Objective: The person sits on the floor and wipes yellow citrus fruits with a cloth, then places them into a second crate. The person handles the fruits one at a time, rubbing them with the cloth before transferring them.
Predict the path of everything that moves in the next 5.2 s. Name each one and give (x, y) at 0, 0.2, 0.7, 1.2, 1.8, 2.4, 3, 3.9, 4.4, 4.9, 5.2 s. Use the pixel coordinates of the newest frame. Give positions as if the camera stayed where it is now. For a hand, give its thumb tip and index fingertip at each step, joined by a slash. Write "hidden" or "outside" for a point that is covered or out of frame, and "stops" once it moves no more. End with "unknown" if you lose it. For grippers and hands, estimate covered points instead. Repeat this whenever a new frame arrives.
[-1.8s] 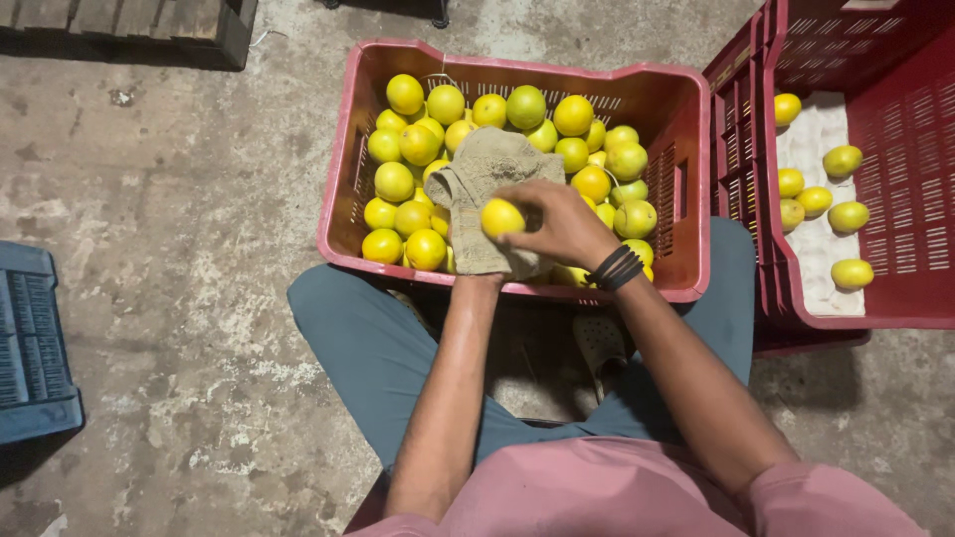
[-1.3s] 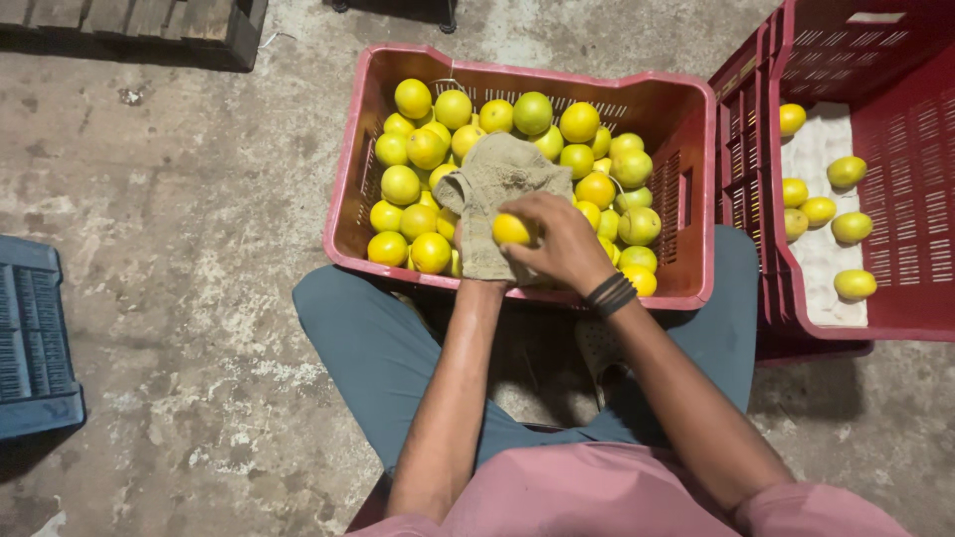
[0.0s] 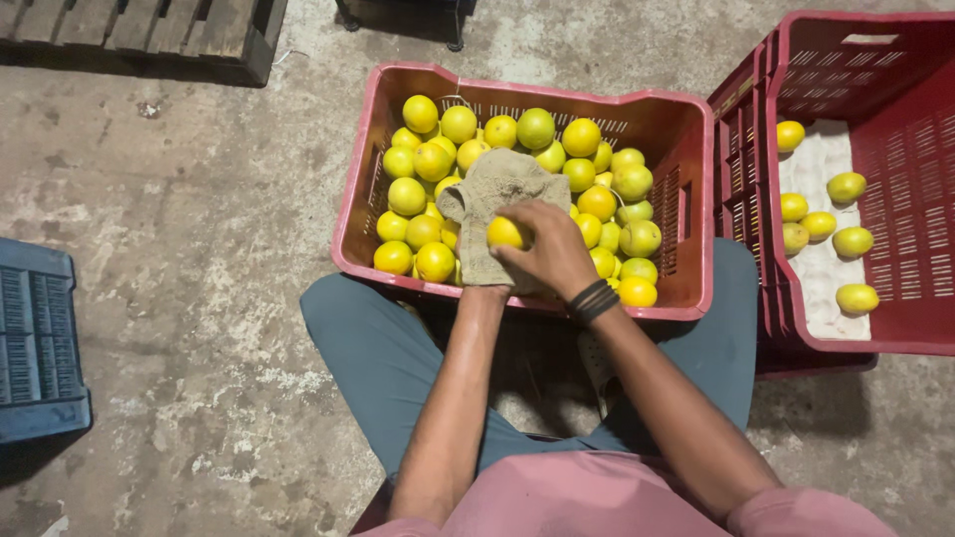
yellow citrus fruit: (506, 234) (505, 242) (501, 245) (497, 221) (511, 219) (506, 209) (536, 268) (842, 125) stops
yellow citrus fruit: (585, 230) (585, 230) (585, 230) (585, 230) (585, 230) (585, 230) (585, 230) (585, 230) (585, 232) (557, 202) (520, 226)
right hand: (496, 252)/(500, 214) (498, 264)/(498, 223) (497, 264)/(500, 224) (505, 240)/(503, 198) (512, 242)/(510, 201) (499, 227)/(508, 189) (537, 285)/(526, 244) (701, 185)/(701, 164) (576, 242)/(570, 212) (562, 220)/(559, 183) (517, 250)/(516, 203)

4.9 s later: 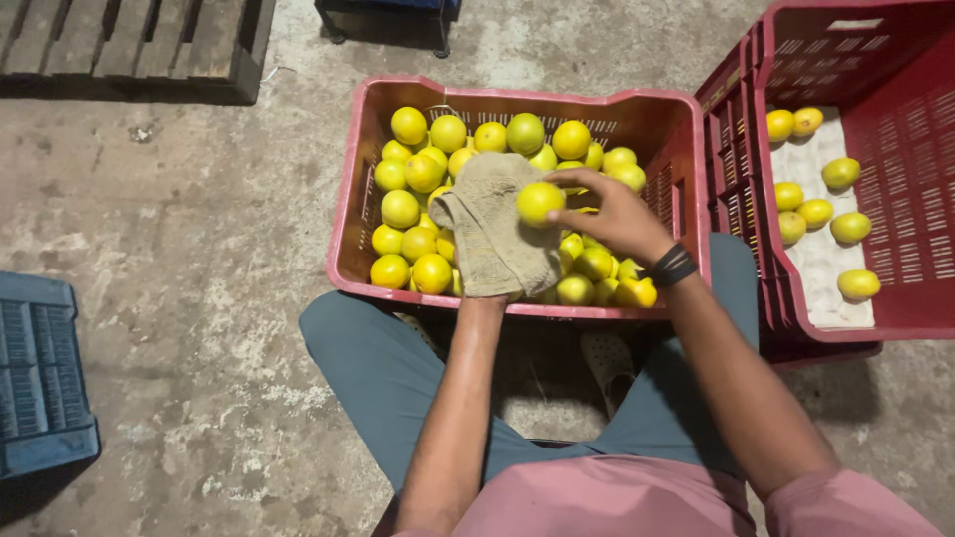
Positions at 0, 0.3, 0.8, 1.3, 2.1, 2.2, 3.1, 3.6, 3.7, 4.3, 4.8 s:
yellow citrus fruit: (540, 204) (504, 231) (506, 211) (506, 231) (504, 210) (503, 216) (504, 253) (503, 224) stops
left hand: (468, 205)/(506, 184) (465, 208)/(498, 190) (471, 208)/(505, 191) (477, 203)/(514, 183) (469, 218)/(499, 188) (465, 215)/(494, 188) (459, 217)/(487, 193) (458, 220)/(488, 191) (458, 216)/(489, 190) (457, 215)/(495, 188) (465, 217)/(498, 192)
right hand: (551, 220)/(546, 182) (506, 253)/(503, 205) (510, 240)/(508, 200) (517, 228)/(519, 199) (505, 231)/(503, 198) (502, 242)/(498, 197) (497, 274)/(510, 224) (496, 250)/(497, 200) (488, 257)/(496, 211) (493, 250)/(502, 200) (500, 254)/(495, 204)

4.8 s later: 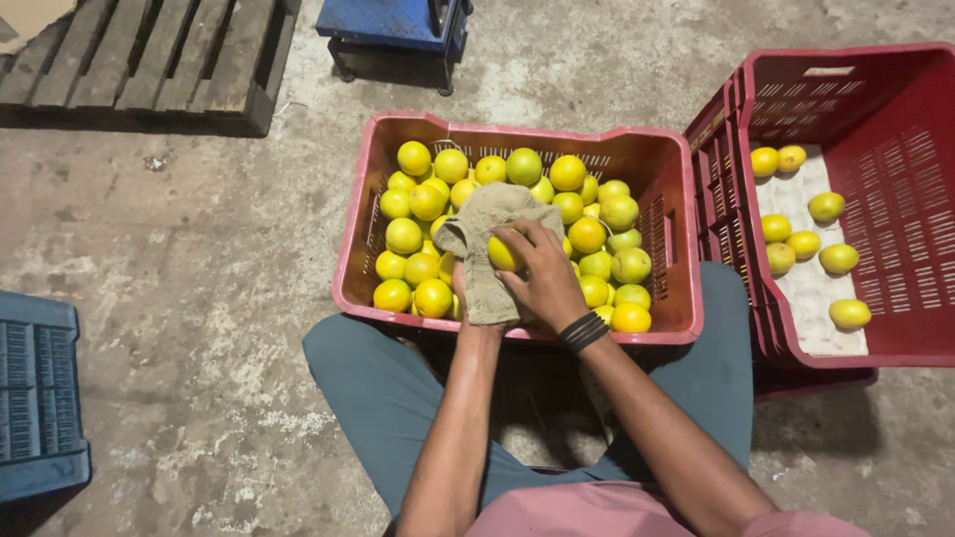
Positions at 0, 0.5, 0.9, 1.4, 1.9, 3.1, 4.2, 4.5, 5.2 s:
right hand: (499, 277)/(496, 229) (504, 267)/(508, 217) (502, 270)/(503, 218) (504, 278)/(499, 229) (508, 278)/(502, 230) (513, 271)/(508, 222) (516, 288)/(508, 241) (510, 273)/(516, 240) (509, 251)/(515, 221)

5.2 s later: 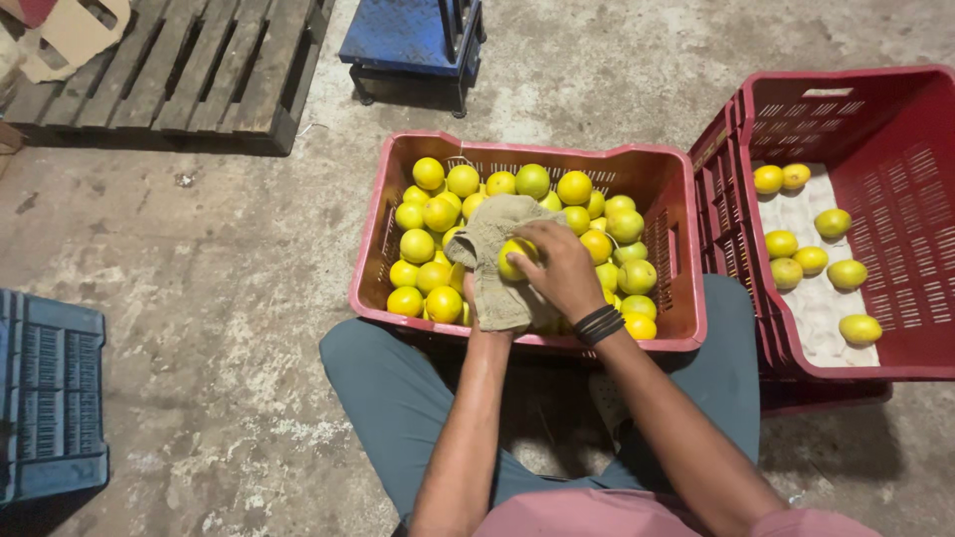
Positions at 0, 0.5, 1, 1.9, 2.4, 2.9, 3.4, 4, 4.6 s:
yellow citrus fruit: (518, 260) (507, 262) (497, 283) (508, 247) (497, 274) (502, 263) (659, 228) (757, 259) (757, 259)
right hand: (512, 258)/(518, 230) (506, 257)/(508, 232) (495, 294)/(495, 261) (495, 252)/(501, 233) (490, 281)/(494, 255) (496, 277)/(505, 237) (657, 244)/(669, 216) (589, 233)/(592, 210) (562, 222)/(590, 175)

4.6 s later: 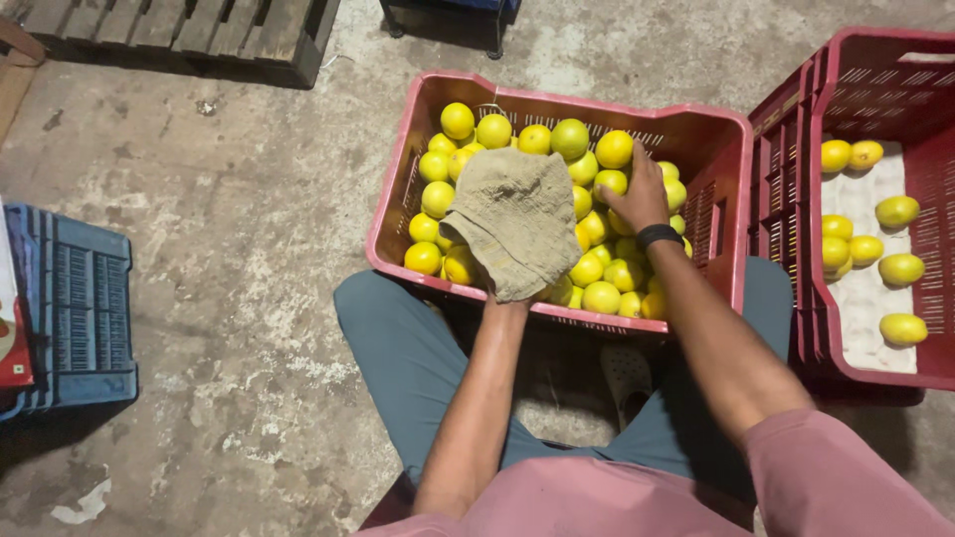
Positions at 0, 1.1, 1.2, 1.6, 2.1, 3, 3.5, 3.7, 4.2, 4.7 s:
yellow-green citrus fruit: (610, 186) (593, 203) (562, 205) (540, 238) (533, 223) (516, 262) (514, 244) (505, 239) (507, 255) (518, 238)
left hand: (494, 214)/(528, 191) (484, 217)/(511, 193) (491, 218)/(517, 195) (495, 223)/(526, 205) (493, 224)/(525, 203) (495, 221)/(529, 205) (493, 235)/(529, 216) (491, 227)/(528, 206) (489, 221)/(525, 199) (485, 219)/(524, 201)
right hand: (602, 188)/(640, 137) (606, 213)/(605, 183) (591, 212)/(596, 173) (536, 257)/(530, 213) (527, 232)/(536, 197) (524, 260)/(526, 221) (520, 259)/(517, 213) (521, 240)/(531, 198) (520, 263)/(524, 226) (522, 258)/(528, 212)

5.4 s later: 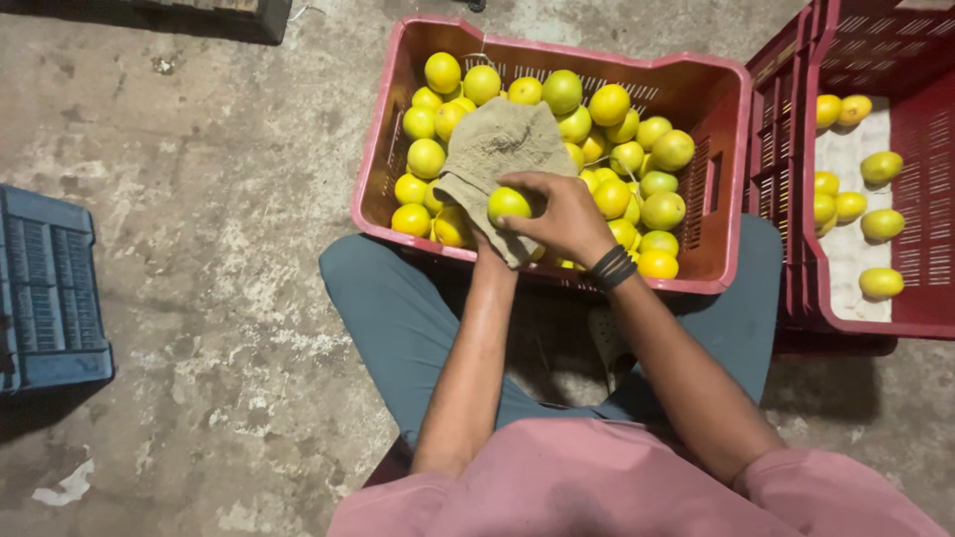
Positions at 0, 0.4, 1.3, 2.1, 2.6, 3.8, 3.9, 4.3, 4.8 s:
beige cloth: (503, 169) (504, 176) (522, 179) (517, 180) (520, 171) (519, 187) (517, 184) (525, 178) (522, 179)
yellow-green citrus fruit: (509, 207) (548, 174) (895, 142) stops
orange-yellow citrus fruit: (610, 198) (610, 198) (610, 198) (593, 168) (527, 202) (545, 170) (540, 164) (533, 213) (552, 162)
left hand: (479, 181)/(513, 160) (482, 180)/(513, 159) (476, 177)/(509, 148) (478, 174)/(515, 146) (486, 185)/(527, 167) (498, 180)/(525, 159) (497, 178)/(527, 159) (494, 191)/(533, 178) (509, 181)/(542, 171)
right hand: (510, 220)/(510, 181) (531, 188)/(539, 150) (704, 173)/(712, 152) (587, 185)/(594, 144) (517, 220)/(530, 175) (548, 163)/(561, 141) (539, 178)/(556, 142) (532, 235)/(536, 188) (550, 191)/(562, 137)

